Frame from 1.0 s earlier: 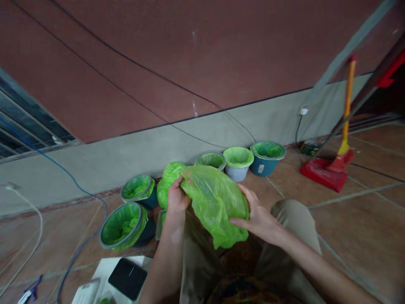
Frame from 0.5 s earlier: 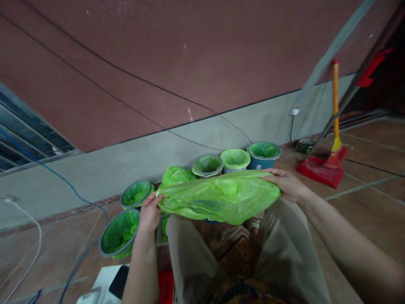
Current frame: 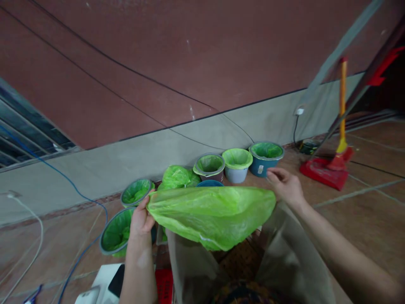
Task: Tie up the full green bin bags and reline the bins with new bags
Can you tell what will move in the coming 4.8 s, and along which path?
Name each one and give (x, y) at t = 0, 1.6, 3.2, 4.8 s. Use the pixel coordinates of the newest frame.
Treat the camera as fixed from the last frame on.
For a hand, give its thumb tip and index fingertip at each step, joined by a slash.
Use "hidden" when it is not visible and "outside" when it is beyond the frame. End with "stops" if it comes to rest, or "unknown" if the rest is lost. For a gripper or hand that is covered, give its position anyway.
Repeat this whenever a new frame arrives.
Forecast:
green plastic bin bag: (214, 215) (207, 212) (230, 196) (230, 194)
left hand: (152, 196)/(154, 190) (167, 191)/(168, 190) (169, 189)/(169, 187) (181, 185)/(182, 191)

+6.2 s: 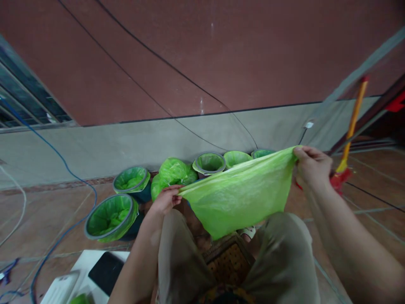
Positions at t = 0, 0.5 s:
green plastic bin bag: (242, 194) (232, 188)
right hand: (293, 147)/(295, 151) (284, 146)/(283, 148)

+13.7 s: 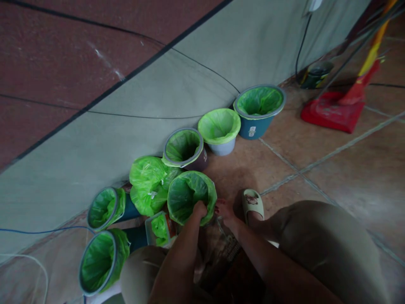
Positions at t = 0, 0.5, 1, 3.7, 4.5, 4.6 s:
green plastic bin bag: (190, 198) (189, 198) (188, 196) (196, 202) (198, 202) (193, 201)
left hand: (207, 209)/(207, 209) (202, 188)/(194, 182) unknown
right hand: (212, 200)/(214, 204) (214, 190)/(213, 188) (213, 193)/(213, 189) (194, 171)/(193, 171) unknown

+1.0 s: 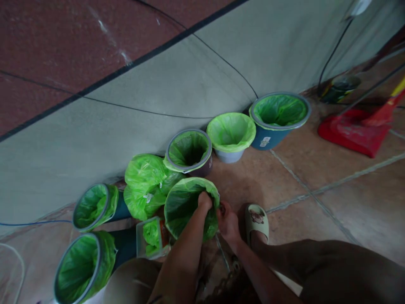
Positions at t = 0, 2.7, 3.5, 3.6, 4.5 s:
green plastic bin bag: (190, 209) (198, 216) (200, 215) (193, 213) (191, 217)
right hand: (219, 208)/(218, 203) (199, 179)/(197, 179) unknown

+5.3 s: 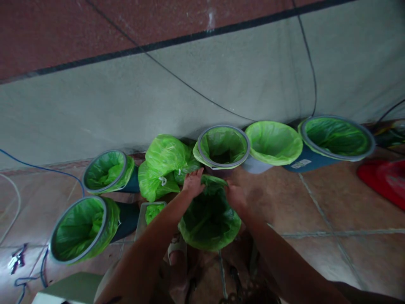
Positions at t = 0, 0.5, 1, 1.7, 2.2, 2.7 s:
green plastic bin bag: (210, 215) (209, 210) (209, 212) (208, 207) stops
left hand: (203, 185)/(202, 169) (203, 178)/(202, 172) (197, 183)/(196, 179) (188, 171)/(190, 176) (205, 177)/(202, 177) (207, 180)/(201, 163)
right hand: (224, 186)/(224, 184) (232, 175)/(231, 173) (225, 186)/(224, 180) (234, 179)/(233, 176) (222, 181)/(221, 178) (236, 200)/(241, 196)

